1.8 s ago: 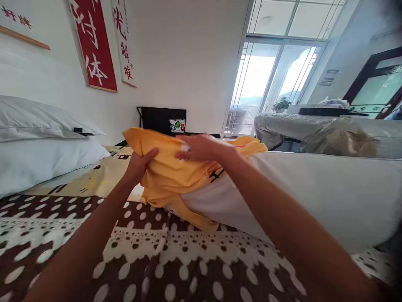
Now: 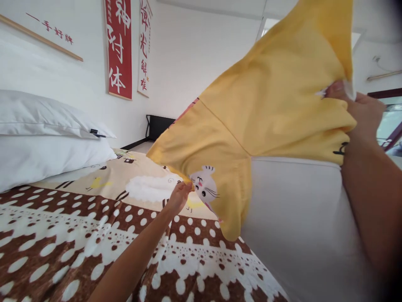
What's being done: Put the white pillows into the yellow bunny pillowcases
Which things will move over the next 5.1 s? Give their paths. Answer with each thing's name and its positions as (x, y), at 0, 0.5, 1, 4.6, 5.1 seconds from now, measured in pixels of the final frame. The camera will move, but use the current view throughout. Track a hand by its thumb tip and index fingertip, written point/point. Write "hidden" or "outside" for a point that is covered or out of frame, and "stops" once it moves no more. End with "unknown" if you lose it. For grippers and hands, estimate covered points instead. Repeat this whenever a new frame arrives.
white pillow: hidden hidden (294, 231) (256, 191) (243, 199)
yellow bunny pillowcase: (258, 122) (243, 133) (227, 145) (181, 181) (182, 198)
left hand: (193, 184)/(196, 186) (178, 177)/(181, 168) (155, 162)/(156, 159) (147, 176)/(154, 180) (158, 198)/(153, 201)

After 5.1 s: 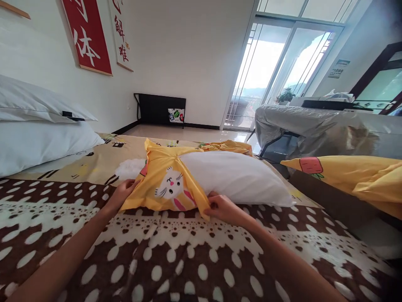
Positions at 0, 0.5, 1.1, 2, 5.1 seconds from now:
white pillow: (229, 176) (229, 176) (229, 176) (229, 176) (232, 190)
yellow bunny pillowcase: (168, 178) (167, 181) (168, 185) (168, 189) (156, 221)
right hand: (204, 211)/(211, 213) (214, 208)/(211, 204) (222, 198)/(222, 203) (211, 192)/(213, 199) (226, 172)/(227, 169)

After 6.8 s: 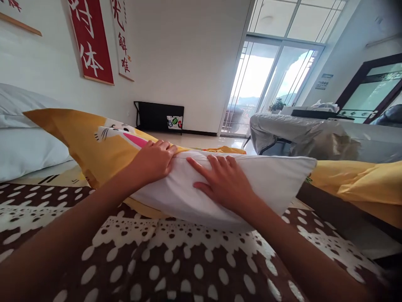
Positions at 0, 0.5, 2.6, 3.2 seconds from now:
white pillow: (204, 193) (213, 196) (213, 182) (197, 213)
yellow bunny pillowcase: (107, 151) (130, 144) hidden (185, 159)
left hand: (169, 161)/(175, 154) (190, 138)/(191, 141) unknown
right hand: (197, 183)/(191, 159) (192, 183)/(189, 160) (164, 186)/(166, 188) (213, 172)/(213, 165)

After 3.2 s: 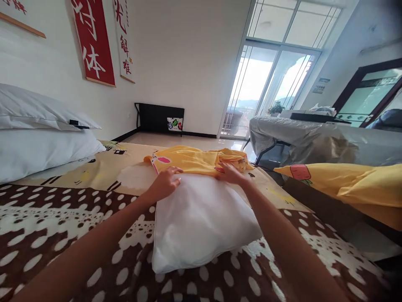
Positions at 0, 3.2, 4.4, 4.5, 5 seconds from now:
yellow bunny pillowcase: (188, 161) (183, 187) stops
left hand: (180, 179)/(183, 173) (164, 153)/(160, 157) (164, 166)/(156, 175) (158, 165)/(151, 174) (161, 166)/(159, 174)
right hand: (216, 174)/(216, 167) (208, 157)/(211, 162) (211, 172)/(211, 178) (213, 171)/(214, 177) (213, 174)/(212, 179)

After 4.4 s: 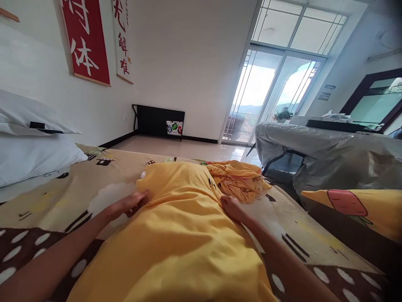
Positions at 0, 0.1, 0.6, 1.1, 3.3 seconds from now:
yellow bunny pillowcase: (179, 226) (179, 225) (179, 224) (176, 224) (192, 176)
left hand: (153, 191)/(141, 204) (145, 188)/(134, 202) (150, 189)/(147, 200) (136, 192)/(132, 192) (132, 114)/(124, 112)
right hand: (219, 198)/(220, 206) (223, 196)/(224, 205) (222, 199)/(221, 205) (232, 202)/(233, 202) (265, 133)/(276, 142)

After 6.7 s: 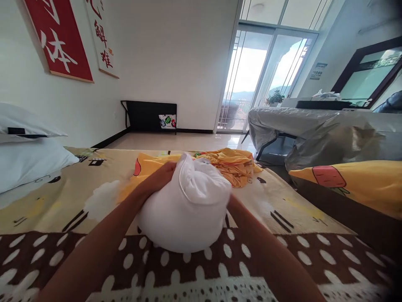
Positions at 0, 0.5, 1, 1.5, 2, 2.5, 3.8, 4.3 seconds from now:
white pillow: (185, 206) (182, 231) (184, 251) (176, 271) (186, 267) (248, 283) (225, 254) (232, 265)
yellow bunny pillowcase: (154, 166) (154, 166) (154, 166) (154, 166) (154, 166) (154, 166) (154, 166) (158, 216)
left hand: (186, 172)/(183, 177) (188, 177)/(189, 183) (191, 215)/(201, 219) (197, 228)/(195, 244) (211, 226)/(212, 240) (265, 193)/(280, 206) unknown

